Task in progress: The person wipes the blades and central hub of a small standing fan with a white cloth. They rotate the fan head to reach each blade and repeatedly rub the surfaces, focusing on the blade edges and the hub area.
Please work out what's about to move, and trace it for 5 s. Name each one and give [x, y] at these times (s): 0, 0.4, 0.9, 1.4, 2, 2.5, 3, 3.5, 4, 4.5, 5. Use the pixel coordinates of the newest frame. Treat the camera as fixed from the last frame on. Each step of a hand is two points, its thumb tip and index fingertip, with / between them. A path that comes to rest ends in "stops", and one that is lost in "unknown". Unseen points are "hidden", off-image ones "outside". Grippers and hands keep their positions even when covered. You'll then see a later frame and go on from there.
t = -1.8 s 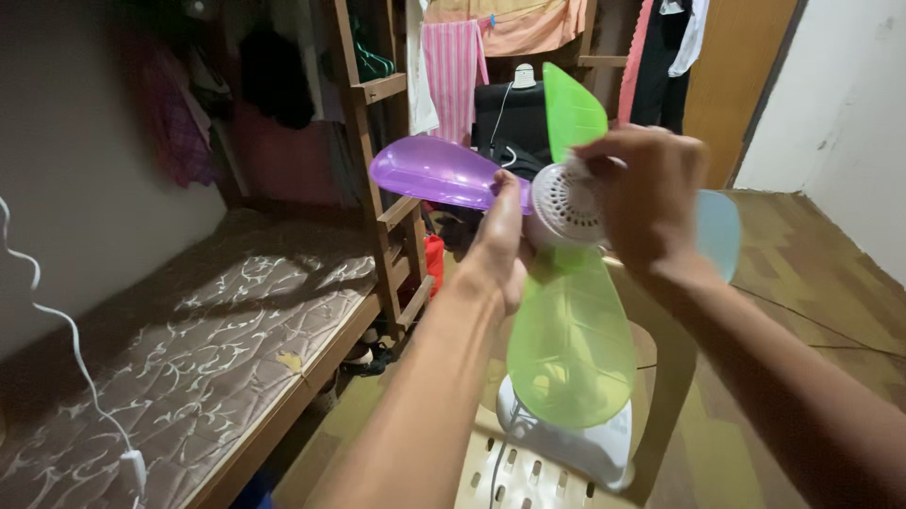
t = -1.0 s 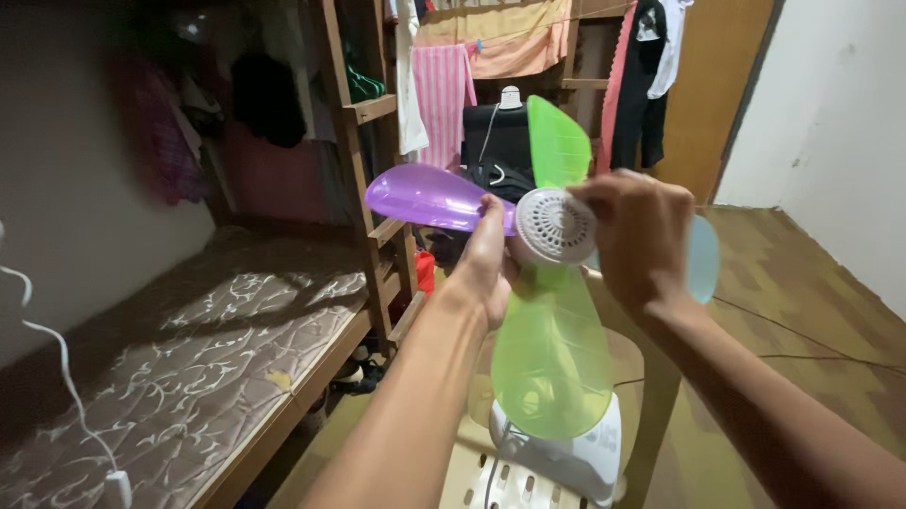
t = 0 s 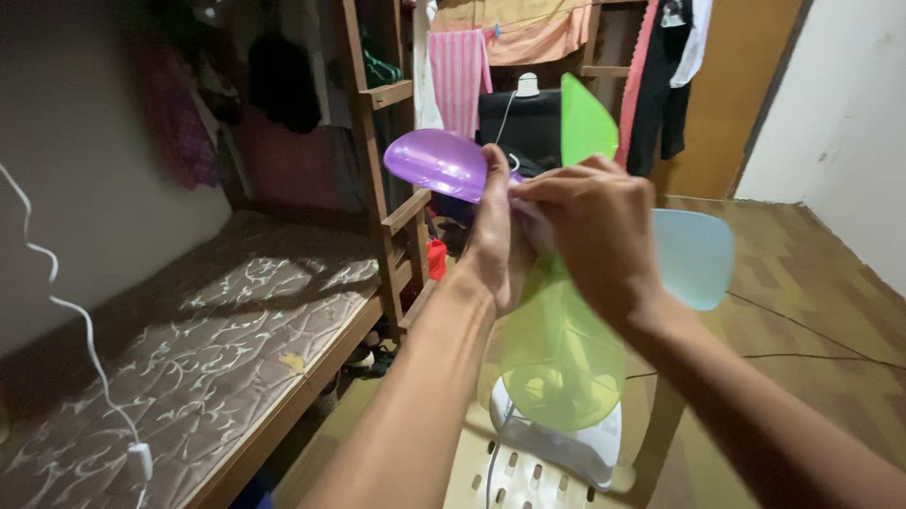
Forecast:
small fan with multicolored blades: [555, 226] [562, 233] [593, 253] [569, 240] [576, 253] [572, 251] [545, 232] [539, 226] [537, 226] [538, 225] [526, 227]
small white cloth: [521, 201] [515, 184] [483, 162] [510, 182] [495, 157] [519, 187] [537, 206] [559, 210] [555, 216] [559, 220] [538, 227]
left hand: [483, 154]/[578, 177] [469, 136]/[569, 165] [493, 142]/[585, 184] [464, 137]/[561, 161] [473, 151]/[559, 186] [481, 146]/[567, 188] [449, 163]/[550, 181] [437, 173]/[537, 179] [432, 174]/[528, 179] [428, 174]/[524, 178] [426, 183]/[518, 180]
right hand: [529, 201]/[519, 187] [527, 168]/[510, 161] [503, 141]/[485, 140] [515, 167]/[496, 157] [514, 159]/[499, 151] [529, 174]/[511, 161] [552, 218]/[543, 201] [562, 203]/[561, 194] [560, 214]/[554, 202] [563, 221]/[559, 211] [546, 234]/[545, 216]

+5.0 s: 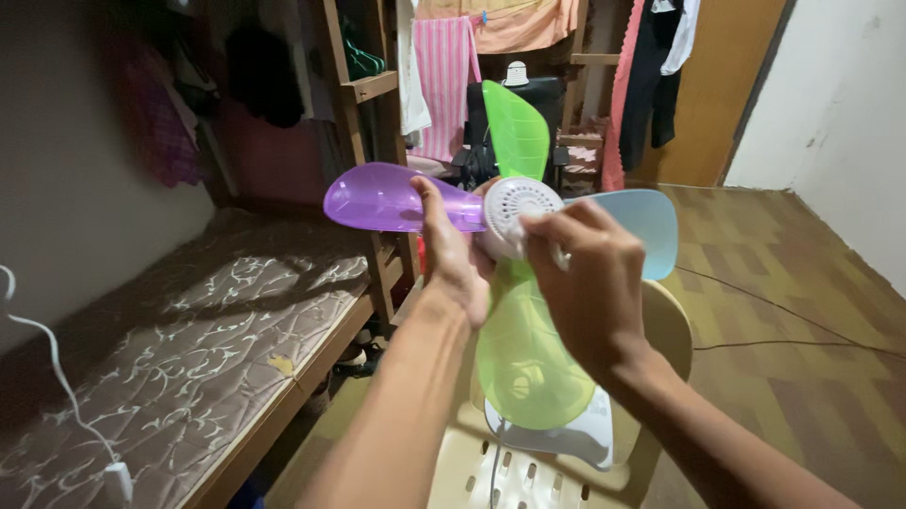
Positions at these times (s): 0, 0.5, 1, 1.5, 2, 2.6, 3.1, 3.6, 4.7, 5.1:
small fan with multicolored blades: [515, 226] [519, 234] [526, 233] [519, 227] [527, 226] [532, 251] [521, 251] [523, 235] [523, 242] [527, 244]
small white cloth: [527, 229] [534, 212] [568, 229] [562, 233] [560, 236] [532, 261] [541, 279] [553, 241] [504, 232] [495, 243]
left hand: [410, 182]/[507, 178] [418, 179]/[516, 182] [414, 186]/[510, 186] [405, 179]/[505, 178] [410, 173]/[505, 179] [426, 192]/[519, 201] [405, 208]/[496, 201] [401, 194]/[488, 182] [446, 196]/[514, 189] [446, 199]/[513, 191]
right hand: [535, 236]/[534, 217] [538, 220]/[535, 207] [572, 226]/[567, 214] [573, 223]/[569, 214] [569, 236]/[568, 223] [545, 264]/[544, 246] [551, 283]/[548, 269] [560, 240]/[565, 229] [520, 235]/[513, 217] [514, 242]/[507, 223]

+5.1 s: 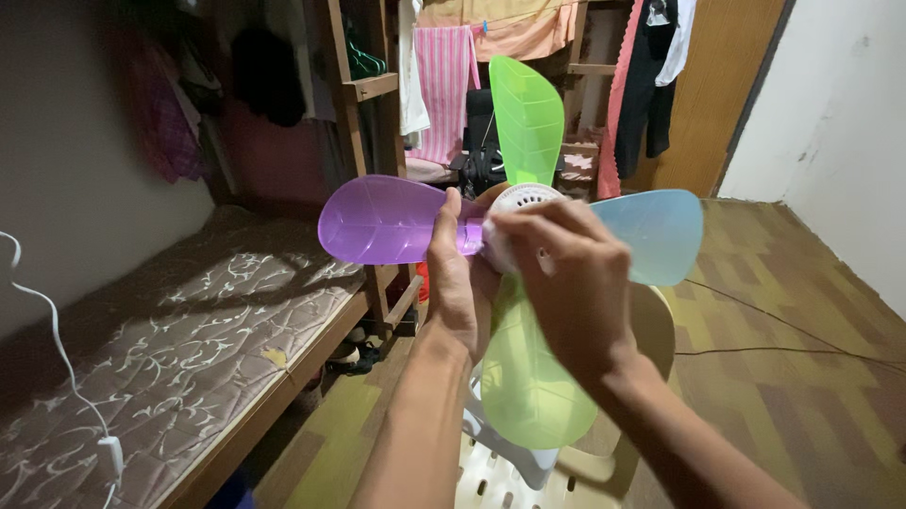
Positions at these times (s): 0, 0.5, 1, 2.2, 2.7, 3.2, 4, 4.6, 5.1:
small white cloth: [493, 232] [495, 223] [494, 235] [495, 259] [529, 253] [544, 237] [508, 265] [499, 260] [490, 255]
left hand: [447, 191]/[511, 184] [447, 196]/[511, 192] [439, 191]/[502, 185] [449, 200]/[509, 195] [433, 202]/[490, 196] [439, 201]/[499, 195] [436, 197]/[495, 191] stops
right hand: [511, 232]/[504, 213] [510, 221]/[501, 203] [510, 241]/[501, 220] [504, 268]/[495, 248] [544, 261]/[531, 240] [558, 248]/[545, 224] [528, 275]/[512, 256] [512, 270]/[497, 249] [505, 264]/[489, 248]

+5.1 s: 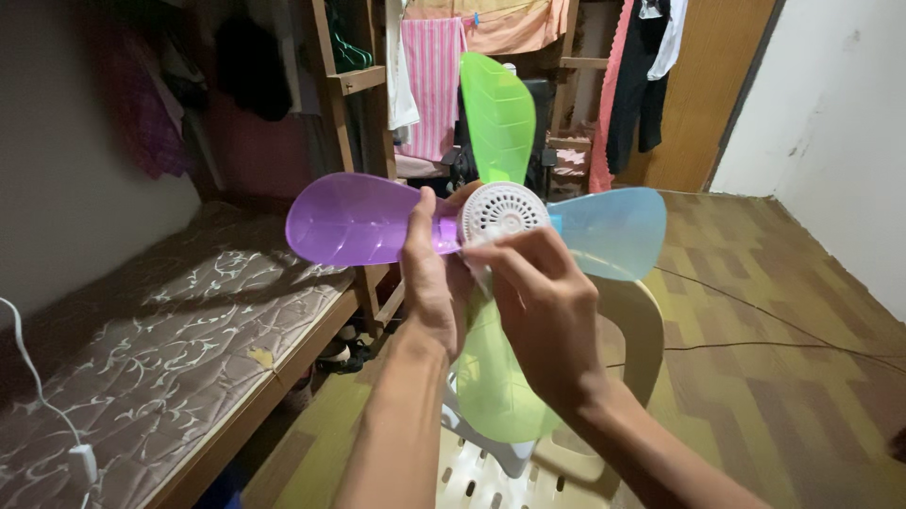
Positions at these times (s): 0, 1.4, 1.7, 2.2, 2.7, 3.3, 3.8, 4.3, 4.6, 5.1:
small fan with multicolored blades: [503, 232] [528, 247] [535, 249] [528, 250] [523, 245] [519, 239] [508, 249] [544, 240] [563, 219] [563, 187]
small white cloth: [477, 254] [525, 206] [546, 196] [545, 203] [531, 230] [493, 271] [519, 243] [530, 216] [532, 219] [539, 228]
left hand: [421, 191]/[481, 188] [461, 198]/[524, 197] [457, 199]/[521, 195] [453, 195]/[519, 195] [451, 196]/[512, 194] [442, 201]/[504, 197] [442, 205]/[495, 200] [491, 163]/[553, 183] [497, 136]/[571, 159] [472, 113]/[562, 134]
right hand: [492, 263]/[476, 247] [529, 219]/[519, 200] [553, 201]/[543, 175] [546, 223]/[532, 202] [537, 239]/[524, 222] [523, 279]/[507, 266] [526, 262]/[511, 242] [544, 226]/[532, 211] [541, 221]/[529, 204] [557, 235]/[544, 224]

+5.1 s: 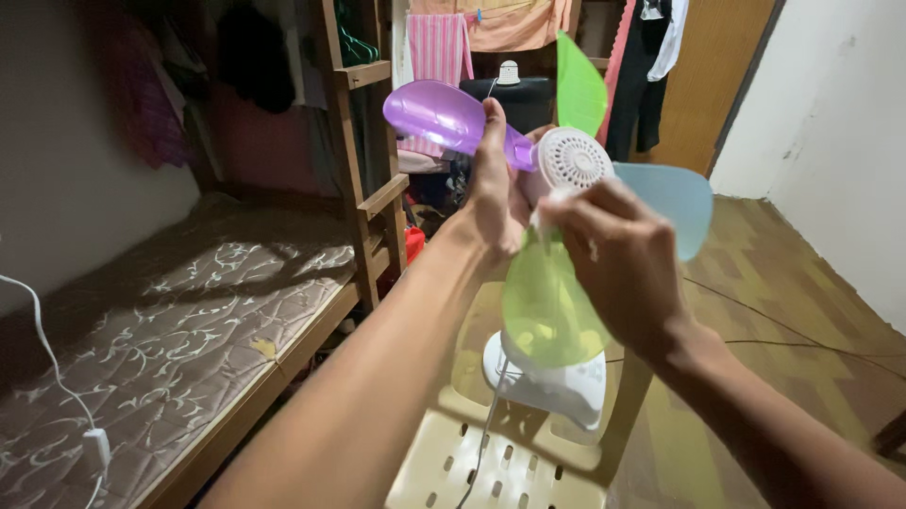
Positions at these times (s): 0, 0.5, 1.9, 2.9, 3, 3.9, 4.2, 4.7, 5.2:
small fan with multicolored blades: [566, 175] [548, 139] [516, 154] [500, 163] [486, 158] [487, 166] [490, 172] [491, 173] [483, 172]
small white cloth: [545, 212] [539, 196] [519, 199] [488, 210] [473, 245] [501, 218] [491, 228] stops
left hand: [479, 104]/[566, 125] [464, 60]/[538, 85] [432, 78]/[513, 98] [407, 91]/[477, 117] [391, 92]/[465, 113] [391, 102]/[473, 120] [400, 109]/[475, 124] [394, 111]/[473, 124] [389, 110]/[471, 125]
right hand: [562, 219]/[550, 208] [548, 203]/[541, 190] [529, 202]/[518, 200] [502, 210]/[490, 210] [490, 254]/[475, 252] [506, 229]/[495, 224] [499, 240]/[488, 233] [491, 219]/[483, 214] [493, 227]/[491, 225]

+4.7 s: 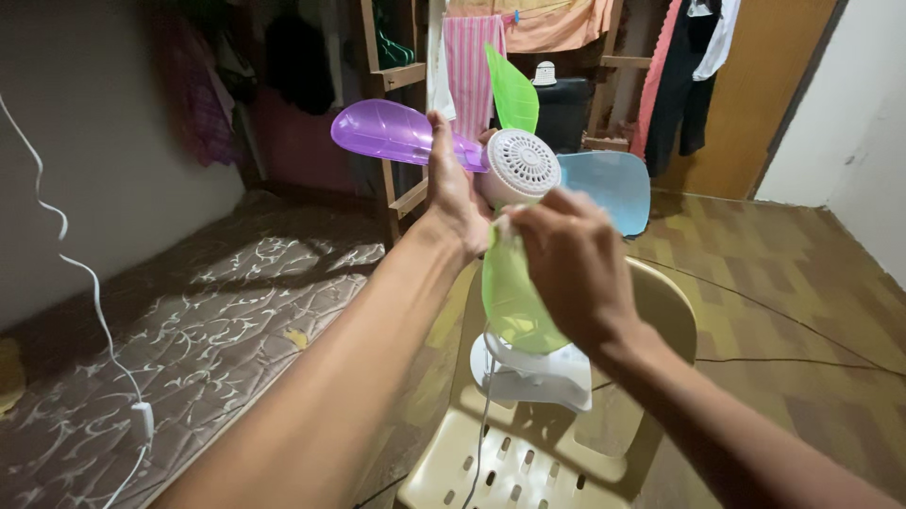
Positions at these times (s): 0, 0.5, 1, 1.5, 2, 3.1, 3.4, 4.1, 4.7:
small fan with multicolored blades: [518, 177] [509, 176] [507, 190] [509, 196] [515, 195] [524, 175] [528, 167] [553, 180] [539, 188]
small white cloth: [507, 222] [512, 226] [528, 237] [527, 243] [531, 232] [550, 197] [577, 169] [567, 124] [543, 212]
left hand: [423, 114]/[501, 127] [419, 113]/[500, 128] [419, 128]/[491, 142] [425, 137]/[496, 148] [431, 149]/[491, 150] [424, 155]/[490, 133] [423, 148]/[492, 126] [452, 143]/[528, 129] [437, 148]/[523, 143]
right hand: [516, 223]/[507, 218] [517, 231]/[515, 229] [535, 246]/[530, 246] [529, 241]/[539, 250] [536, 240]/[538, 236] [561, 205]/[568, 193] [583, 172]/[587, 167] [579, 119]/[581, 114] [557, 203]/[563, 195]

